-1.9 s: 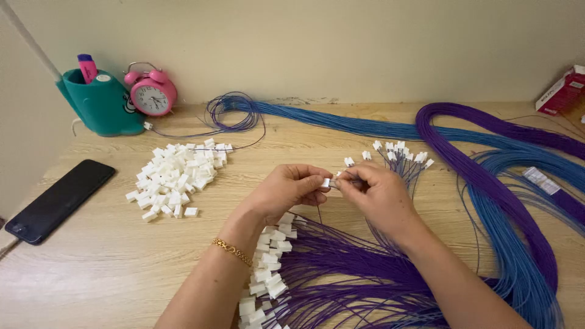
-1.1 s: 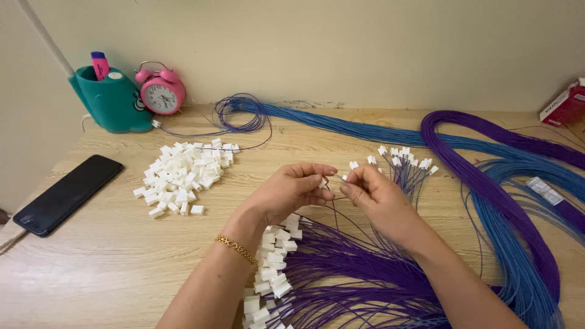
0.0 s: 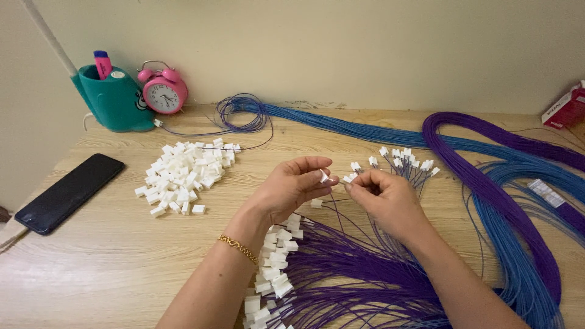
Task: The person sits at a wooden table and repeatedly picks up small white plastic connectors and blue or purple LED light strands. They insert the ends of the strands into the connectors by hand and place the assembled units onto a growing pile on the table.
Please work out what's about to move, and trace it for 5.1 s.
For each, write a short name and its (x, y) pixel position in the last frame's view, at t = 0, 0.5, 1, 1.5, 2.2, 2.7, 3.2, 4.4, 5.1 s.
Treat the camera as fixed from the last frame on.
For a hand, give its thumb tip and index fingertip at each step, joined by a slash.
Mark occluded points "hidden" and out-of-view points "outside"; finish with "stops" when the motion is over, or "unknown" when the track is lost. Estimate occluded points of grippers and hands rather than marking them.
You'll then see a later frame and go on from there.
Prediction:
bunch of blue wires with metal tips: hidden hidden hidden hidden hidden outside outside outside (360, 211)
bundle of blue and purple wire pairs with connectors: (409, 171) (409, 171) (409, 171) (409, 171) (406, 171) (425, 170) (413, 177) stops
white connector with wires: (324, 176) (327, 178) (328, 181) (331, 182) (341, 188) hidden hidden hidden hidden
left hand: (323, 176)/(329, 164) (325, 179)/(331, 164) (328, 184)/(332, 168) (331, 186)/(334, 169) (325, 201)/(327, 192) (306, 228)/(308, 220) (298, 219)/(303, 218) (298, 213)/(303, 213) (300, 207)/(301, 203)
right hand: (352, 191)/(353, 191) (351, 191)/(350, 191) (346, 195)/(345, 196) (345, 191)/(346, 191) (357, 205)/(356, 201) (410, 185)/(408, 184) (387, 264)/(376, 247) outside (356, 234)/(350, 254)

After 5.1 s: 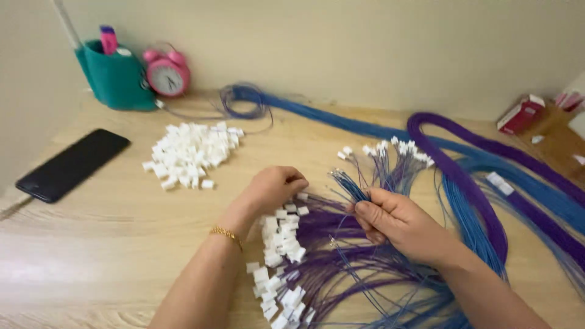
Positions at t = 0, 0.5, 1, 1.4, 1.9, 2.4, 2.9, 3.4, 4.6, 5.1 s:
bunch of blue wires with metal tips: (356, 192) (373, 206) (378, 219) (367, 178) (337, 170) (333, 162) (346, 157) (339, 165) (347, 169) (351, 168)
white connector with wires: hidden hidden hidden hidden (304, 196) (304, 196) (304, 196) (304, 195) (311, 165) (316, 165)
left hand: (306, 186)/(304, 184) (363, 230)/(359, 213) (332, 302)/(333, 288) (334, 214)/(329, 197) (307, 129)/(313, 116) (324, 141)/(332, 135) (323, 146)/(322, 135) (307, 187)/(298, 182) (310, 168)/(312, 160) (313, 169)/(316, 162)
right hand: (361, 202)/(356, 219) (361, 224)/(354, 223) (374, 235)/(366, 228) (367, 193)/(359, 205) (338, 179)/(330, 188) (335, 166)/(333, 172) (336, 153)/(344, 169) (334, 162)/(341, 179) (336, 171)/(337, 168) (338, 168)/(343, 167)

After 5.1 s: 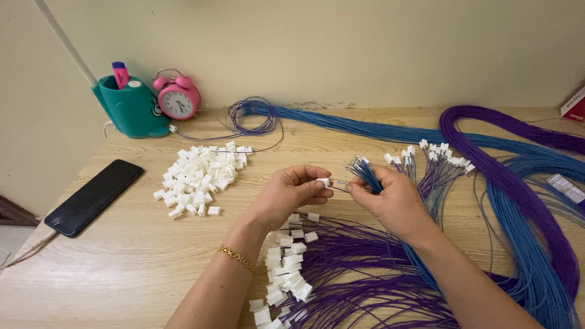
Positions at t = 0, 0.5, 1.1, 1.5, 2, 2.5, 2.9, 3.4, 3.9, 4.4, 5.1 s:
bunch of blue wires with metal tips: (370, 178) (369, 179) (368, 180) (367, 182) (365, 183) (364, 183) (374, 173) (390, 164) (393, 161) (392, 157) (356, 183)
white connector with wires: (324, 183) (326, 183) (325, 184) (324, 184) (329, 188) (334, 190) (341, 174) (355, 155) (357, 164) stops
white connector with wires: (314, 217) (314, 217) (314, 217) (314, 217) (314, 217) (314, 217) (314, 217) (315, 221) (320, 206) (320, 199) (312, 201)
left hand: (323, 185)/(327, 177) (323, 185)/(328, 177) (322, 185)/(327, 177) (321, 185)/(326, 177) (328, 189)/(332, 182) (332, 190)/(335, 183) (329, 201)/(326, 181) (318, 227)/(315, 221) (323, 196)/(328, 194) (329, 184)/(330, 188) (338, 186)/(340, 177)
right hand: (350, 184)/(355, 183) (348, 189)/(356, 187) (349, 188)/(357, 188) (349, 187)/(356, 187) (345, 186)/(353, 188) (342, 191)/(351, 193) (360, 180)/(366, 184) (377, 170)/(377, 165) (375, 166)/(378, 164) (381, 155)/(374, 166) (345, 187)/(351, 201)

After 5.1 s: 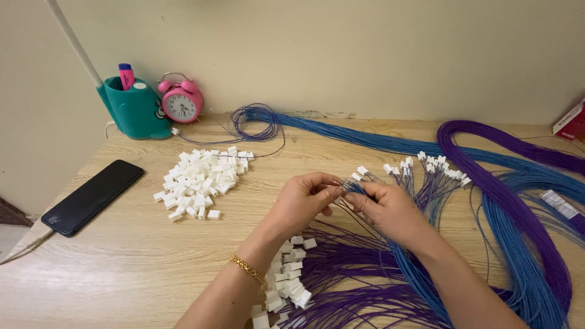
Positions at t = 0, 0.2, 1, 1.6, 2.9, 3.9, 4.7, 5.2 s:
bunch of blue wires with metal tips: (357, 190) (356, 192) (365, 186) (367, 186) (367, 189) (345, 195) (365, 184) (362, 185)
white connector with wires: (328, 200) (329, 200) (334, 199) (330, 192) (327, 190) (327, 188) (334, 183) (325, 195)
left hand: (340, 193)/(342, 183) (341, 193)/(343, 186) (334, 191)/(336, 189) (326, 188)/(329, 184) (329, 194)/(327, 175) (329, 194)/(328, 178) (294, 211)/(291, 212) (295, 191)/(310, 179)
right hand: (347, 194)/(352, 208) (343, 194)/(348, 203) (347, 192)/(358, 206) (350, 184)/(358, 196) (352, 195)/(357, 200) (338, 203)/(330, 209) (355, 193)/(357, 204) (354, 190)/(350, 193)

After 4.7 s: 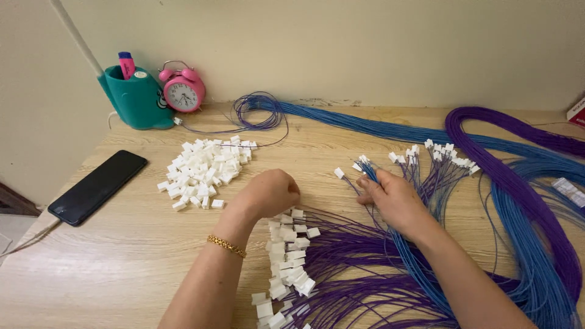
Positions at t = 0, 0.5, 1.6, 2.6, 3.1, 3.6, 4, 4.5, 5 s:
white connector with wires: (339, 173) (330, 185) (330, 185) (330, 185) hidden hidden hidden hidden hidden
white connector with wires: hidden (305, 172) (331, 175) (319, 169) (329, 172) (332, 173) (334, 175) stops
left hand: (299, 200)/(295, 202) (300, 180)/(314, 168) (333, 175)/(336, 171) (320, 169)/(321, 160) (328, 178)/(328, 161) (331, 179)/(330, 162) (333, 182)/(332, 165) stops
right hand: (360, 182)/(362, 193) (359, 179)/(355, 182) (352, 173)/(363, 190) (360, 174)/(363, 177) (355, 183)/(363, 182) (357, 185)/(363, 183) (358, 183)/(363, 185) (356, 180)/(362, 180) (356, 180)/(359, 180)

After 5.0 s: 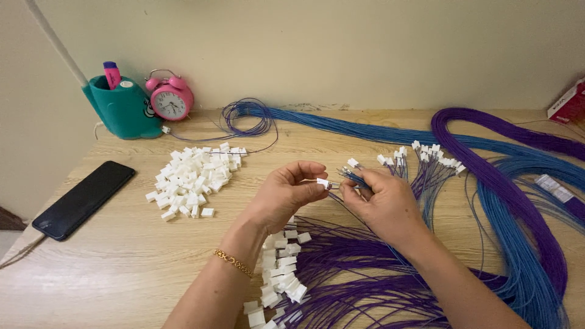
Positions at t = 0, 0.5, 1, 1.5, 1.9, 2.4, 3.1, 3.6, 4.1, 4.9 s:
bunch of blue wires with metal tips: (359, 181) (359, 181) (359, 180) (357, 174) (330, 197) (352, 177) (353, 180) (354, 184) stops
white connector with wires: (323, 184) (325, 185) (328, 183) (314, 180) (302, 186) (329, 174) (330, 168) stops
white connector with wires: hidden hidden hidden hidden hidden (289, 219) (291, 221) (309, 186) (312, 186) (316, 186)
left hand: (326, 190)/(324, 171) (328, 191)/(328, 178) (326, 184)/(328, 173) (318, 183)/(318, 171) (308, 187)/(309, 176) (297, 194)/(296, 180) (297, 218)/(296, 214) (309, 183)/(317, 176) (322, 188)/(327, 184) (318, 188)/(320, 178)
right hand: (345, 185)/(347, 185) (345, 188)/(348, 190) (341, 191)/(347, 192) (349, 173)/(345, 175) (324, 196)/(321, 189) (349, 186)/(353, 192) (348, 185)/(350, 193) (341, 190)/(345, 194) stops

